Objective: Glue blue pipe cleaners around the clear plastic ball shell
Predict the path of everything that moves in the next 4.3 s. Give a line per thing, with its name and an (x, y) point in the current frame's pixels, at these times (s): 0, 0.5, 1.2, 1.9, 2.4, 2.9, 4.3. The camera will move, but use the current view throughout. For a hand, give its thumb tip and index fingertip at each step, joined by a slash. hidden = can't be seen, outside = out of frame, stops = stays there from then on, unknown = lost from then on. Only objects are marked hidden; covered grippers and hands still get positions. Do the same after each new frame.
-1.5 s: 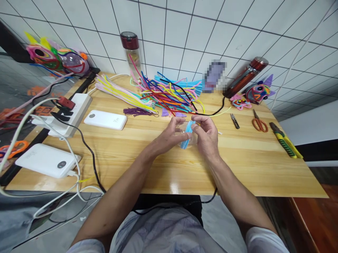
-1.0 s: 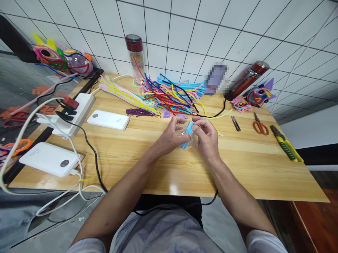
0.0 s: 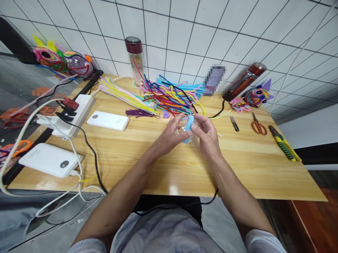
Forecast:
clear plastic ball with blue pipe cleaners: (187, 129) (184, 127) (180, 124) (182, 123) (186, 133) stops
left hand: (193, 133)/(187, 113) (186, 123)/(180, 113) (182, 115)/(179, 112) (183, 113)/(178, 115) (191, 122)/(182, 122) (194, 126)/(184, 124) (192, 132)/(186, 120)
right hand: (191, 125)/(195, 116) (190, 127)/(193, 116) (183, 134)/(188, 116) (186, 132)/(188, 116) (190, 124)/(190, 125) (189, 125)/(189, 126) (190, 127)/(191, 122)

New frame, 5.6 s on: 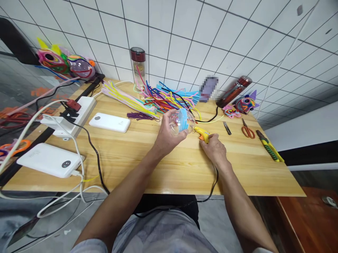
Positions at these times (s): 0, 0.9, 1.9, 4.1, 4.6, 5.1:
clear plastic ball with blue pipe cleaners: (182, 122) (178, 126) (181, 123) (172, 120) (175, 121) (197, 110)
yellow hot glue gun: (202, 134) (212, 123) (211, 125) (204, 142) stops
left hand: (187, 131)/(176, 112) (183, 133)/(176, 116) (184, 134)/(179, 112) (182, 128)/(167, 111) (181, 129)/(167, 111) (202, 121)/(192, 95)
right hand: (200, 140)/(207, 137) (212, 129)/(206, 129) (210, 127)/(205, 127) (205, 136)/(207, 137) (200, 137)/(202, 138) (222, 126)/(222, 123)

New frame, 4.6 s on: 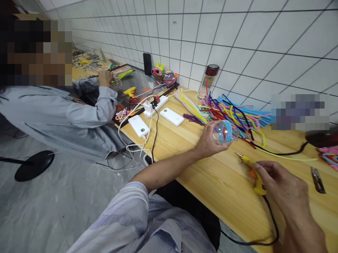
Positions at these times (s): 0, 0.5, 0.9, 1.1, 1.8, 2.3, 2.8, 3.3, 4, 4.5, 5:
clear plastic ball with blue pipe cleaners: (224, 132) (258, 129) (278, 121) (278, 119) (284, 117) (281, 116) (284, 116) (280, 115) (278, 115) (274, 114) (278, 116)
left hand: (229, 143)/(220, 121) (260, 143)/(256, 112) (279, 136)/(283, 105) (276, 135)/(283, 104) (275, 136)/(289, 101) (277, 133)/(288, 101) (276, 134)/(291, 100) (274, 133)/(285, 99) (274, 132)/(281, 100) (273, 131)/(275, 99) (271, 132)/(283, 101)
right hand: (251, 162)/(254, 165) (294, 158)/(295, 155) (296, 129)/(299, 128) (295, 127)/(297, 128) (289, 127)/(314, 117) (286, 128)/(307, 115) (289, 130)/(306, 117) (286, 128)/(300, 114) (290, 124)/(297, 114) (290, 122)/(293, 117) (295, 126)/(288, 124)

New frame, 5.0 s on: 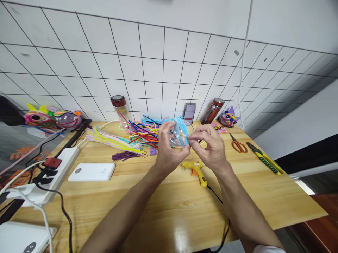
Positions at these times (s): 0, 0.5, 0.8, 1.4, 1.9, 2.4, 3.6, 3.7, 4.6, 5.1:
left hand: (184, 143)/(175, 123) (185, 141)/(175, 122) (186, 141)/(174, 123) (185, 135)/(170, 121) (180, 133)/(166, 122) (182, 136)/(167, 124) (175, 133)/(167, 124) (175, 132)/(167, 124) (178, 135)/(170, 127) (175, 136)/(170, 128)
right hand: (191, 138)/(187, 140) (189, 137)/(189, 138) (188, 137)/(189, 135) (184, 141)/(186, 132) (186, 139)/(188, 133) (188, 138)/(185, 141) (182, 141)/(178, 142) (182, 141)/(178, 144) (184, 143)/(180, 146) (185, 143)/(180, 146)

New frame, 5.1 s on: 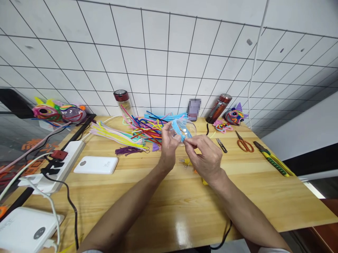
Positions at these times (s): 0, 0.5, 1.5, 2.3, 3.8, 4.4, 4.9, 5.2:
clear plastic ball with blue pipe cleaners: (183, 131) (182, 132) (161, 184) (161, 186) (163, 189) (154, 179) stops
yellow hot glue gun: (190, 164) (190, 164) (190, 164) (190, 164) (197, 165) (191, 176) (181, 181) (184, 182)
left hand: (178, 133)/(173, 124) (180, 133)/(172, 124) (166, 189)/(154, 170) (172, 197)/(157, 173) (170, 199)/(157, 177) (160, 191)/(149, 168) stops
right hand: (188, 140)/(183, 143) (188, 142)/(183, 145) (171, 196)/(166, 205) (174, 203)/(169, 199) (197, 172)/(205, 170) (194, 180)/(189, 177) (186, 190)/(182, 189) (188, 190)/(184, 188)

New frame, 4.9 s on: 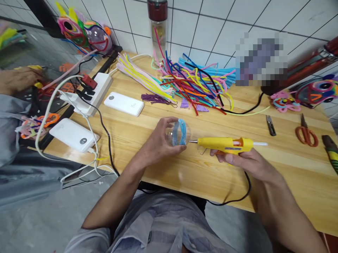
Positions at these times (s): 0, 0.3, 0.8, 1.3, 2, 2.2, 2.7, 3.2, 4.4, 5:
clear plastic ball with blue pipe cleaners: (180, 133) (181, 134) (190, 133) (201, 138) (199, 135) (202, 136) (206, 138) (205, 140) (185, 127) (186, 133)
yellow hot glue gun: (226, 145) (232, 147) (242, 125) (242, 131) (241, 132) (241, 130) (248, 131) (246, 131) (266, 136) (236, 147)
left hand: (184, 147)/(177, 121) (185, 146)/(178, 121) (197, 136)/(182, 120) (214, 145)/(193, 125) (211, 146)/(193, 120) (207, 148)/(199, 120) (212, 149)/(205, 123) (210, 150)/(204, 126) (189, 142)/(189, 114) (185, 147)/(191, 127)
right hand: (223, 156)/(212, 153) (226, 156)/(215, 153) (214, 141)/(220, 124) (209, 146)/(221, 125) (212, 146)/(220, 125) (213, 145)/(220, 125) (221, 148)/(223, 123) (217, 149)/(222, 125) (260, 144)/(234, 135) (243, 154)/(221, 156)

